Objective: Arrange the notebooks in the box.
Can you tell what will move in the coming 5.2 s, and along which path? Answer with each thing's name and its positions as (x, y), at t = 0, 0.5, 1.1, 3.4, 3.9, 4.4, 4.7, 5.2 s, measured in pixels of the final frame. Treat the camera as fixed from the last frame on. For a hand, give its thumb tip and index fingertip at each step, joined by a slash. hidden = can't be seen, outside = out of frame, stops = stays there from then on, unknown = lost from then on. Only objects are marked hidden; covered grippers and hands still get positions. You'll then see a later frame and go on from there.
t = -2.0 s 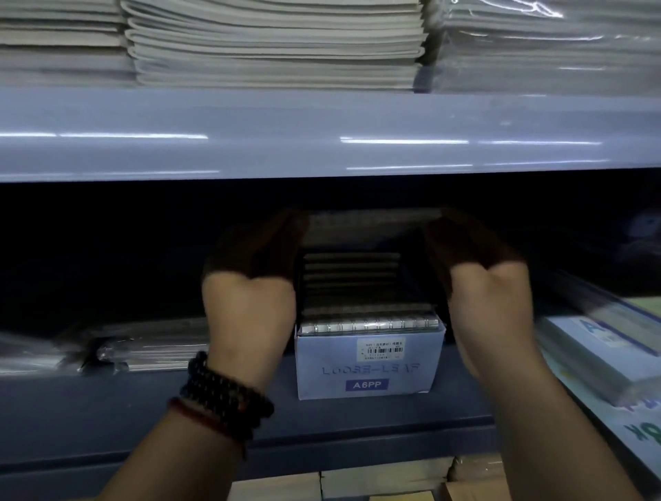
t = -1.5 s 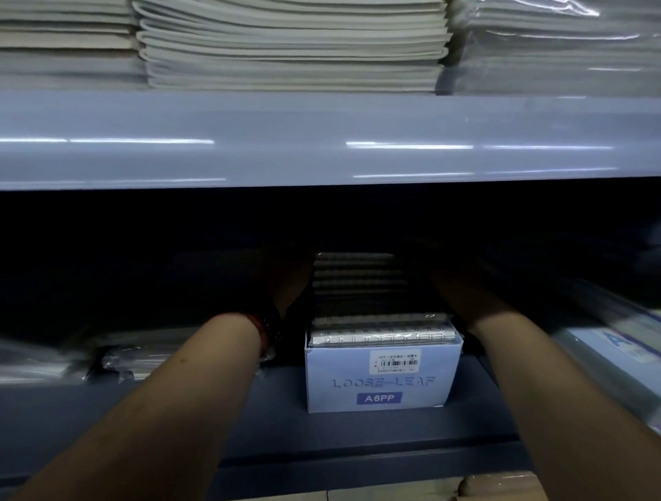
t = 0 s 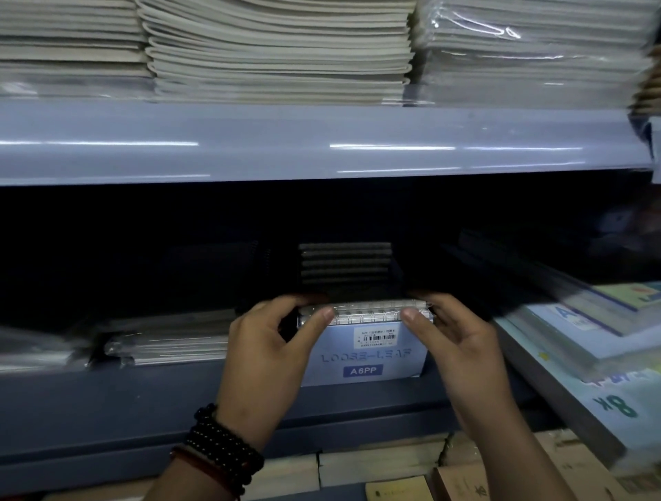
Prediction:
light blue loose-leaf box: (362, 333) (362, 333) (362, 333) (362, 333) (362, 333) (363, 328) (369, 326) (422, 324)
small wrapped loose-leaf notebook: (345, 245) (345, 245) (345, 245) hidden hidden (393, 243) stops
small wrapped loose-leaf notebook: (364, 305) (362, 304) (364, 303) (433, 293) stops
left hand: (331, 312)/(329, 299) (333, 319)/(318, 324) (307, 300)/(323, 298) unknown
right hand: (408, 311)/(401, 302) (405, 319)/(402, 300) (426, 283)/(410, 309) unknown

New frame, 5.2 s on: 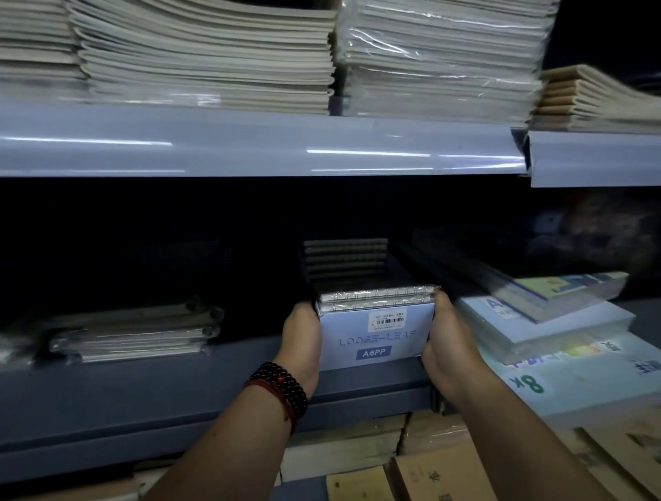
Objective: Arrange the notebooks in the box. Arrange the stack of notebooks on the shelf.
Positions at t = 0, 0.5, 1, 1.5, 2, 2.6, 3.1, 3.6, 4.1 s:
white spiral notebook in plastic wrap: (139, 289) (139, 289) (139, 289) (139, 289) (139, 289) (138, 283) (101, 340) (94, 361) (78, 404)
left hand: (312, 294)/(328, 302) (290, 298)/(294, 300) (159, 365)/(171, 337) (49, 381)/(48, 340) (88, 339)/(73, 342) (78, 308)/(71, 323) (13, 440)/(27, 368) outside/(2, 370) outside/(4, 362)
right hand: (428, 286)/(402, 295) (434, 316)/(413, 310) (338, 363)/(345, 339) (167, 371)/(186, 324) (168, 325)/(185, 343) (192, 313)/(188, 337) (151, 364)/(181, 327) (141, 378)/(162, 336) (138, 358)/(131, 358)

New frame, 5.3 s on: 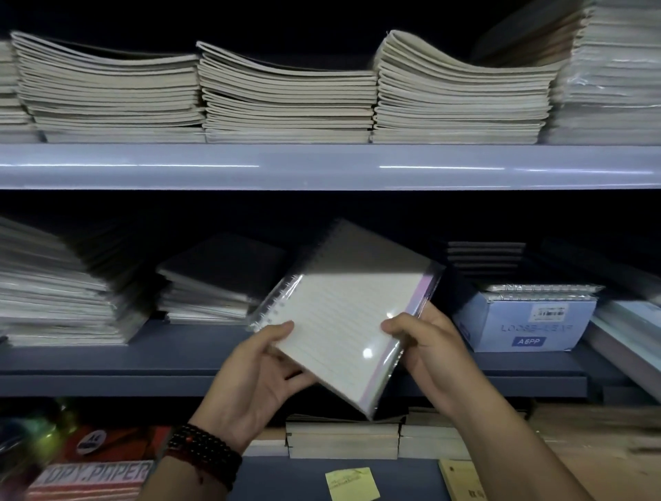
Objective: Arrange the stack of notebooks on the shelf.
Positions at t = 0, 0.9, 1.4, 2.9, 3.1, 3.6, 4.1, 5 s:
white spiral notebook in plastic wrap: (349, 315) (340, 258) (335, 262) hidden hidden (358, 265) hidden hidden
white spiral notebook in plastic wrap: hidden hidden hidden (367, 352) (374, 308) (357, 342) (335, 316) (348, 320)
left hand: (299, 329)/(311, 316) (297, 274)/(304, 281) (291, 275)/(299, 276) (337, 364)/(335, 332) (337, 342)/(327, 314) (291, 342)/(310, 299) (293, 320)/(254, 294) (293, 320)/(302, 310)
right hand: (383, 324)/(380, 297) (398, 274)/(391, 267) (383, 299)/(385, 304) (411, 356)/(408, 328) (420, 332)/(428, 305) (417, 313)/(414, 318) (433, 295)/(390, 293) (414, 309)/(408, 311)

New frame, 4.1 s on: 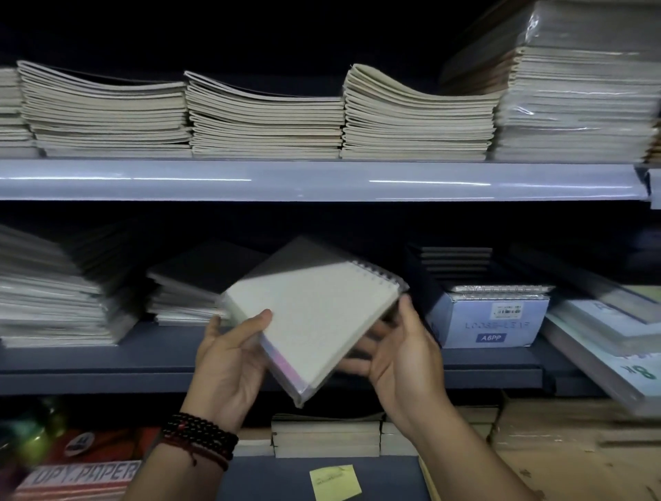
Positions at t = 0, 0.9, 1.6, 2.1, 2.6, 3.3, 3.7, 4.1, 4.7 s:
white spiral notebook in plastic wrap: (312, 315) (324, 319) (334, 293) (321, 268) (321, 271) (342, 273) (349, 268) (343, 271) (313, 275)
white spiral notebook in plastic wrap: hidden hidden hidden hidden hidden (335, 307) (330, 298) (261, 278) (197, 253)
left hand: (270, 318)/(238, 296) (271, 318)/(281, 309) (295, 321)/(304, 321) (277, 279)/(273, 311) (241, 304)/(246, 320) (287, 303)/(294, 312) (291, 291)/(289, 279) (237, 277)/(240, 278) (176, 265)/(179, 258)
right hand: (396, 293)/(359, 293) (379, 306)/(375, 309) (372, 314)/(381, 294) (358, 284)/(365, 311) (372, 298)/(373, 299) (386, 293)/(381, 291) (389, 280)/(384, 280) (377, 286)/(363, 286) (346, 292)/(348, 298)

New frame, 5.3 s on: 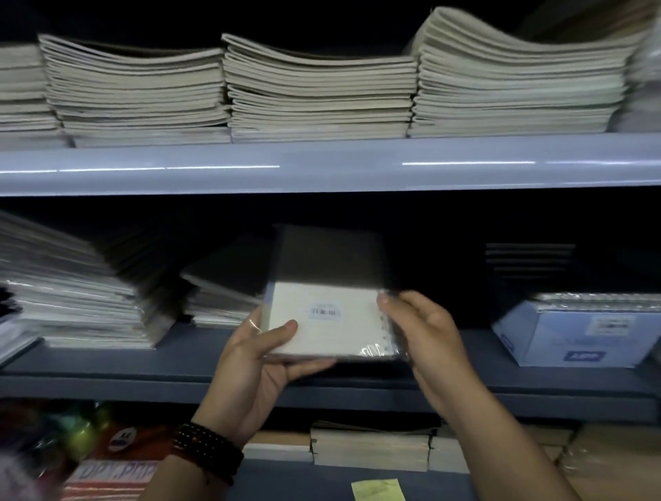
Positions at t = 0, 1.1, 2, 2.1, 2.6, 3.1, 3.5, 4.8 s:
white spiral notebook in plastic wrap: (330, 294) (377, 350) (369, 325) (377, 302) (362, 294) (364, 263) (354, 265) hidden
left hand: (297, 327)/(300, 301) (301, 336)/(315, 296) (276, 308)/(302, 300) (307, 309)/(326, 300) (314, 315)/(315, 279) (312, 267)/(313, 282) (284, 301)/(290, 315) unknown
right hand: (380, 297)/(379, 303) (431, 321)/(433, 294) (417, 340)/(416, 334) (406, 337)/(409, 321) (423, 313)/(414, 307) (418, 278)/(422, 285) (407, 297)/(406, 309) unknown

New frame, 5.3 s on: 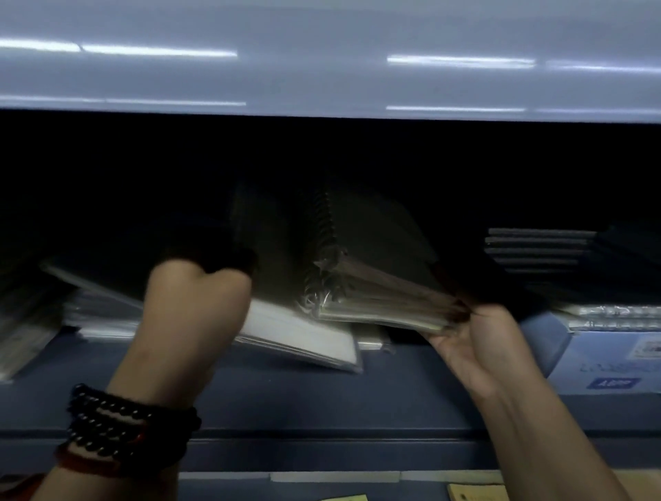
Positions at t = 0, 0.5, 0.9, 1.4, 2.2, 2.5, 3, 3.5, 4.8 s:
white spiral notebook marked 01: hidden (181, 260) (146, 280) (284, 343) (336, 369) (307, 352) (337, 283) (324, 258) (378, 270)

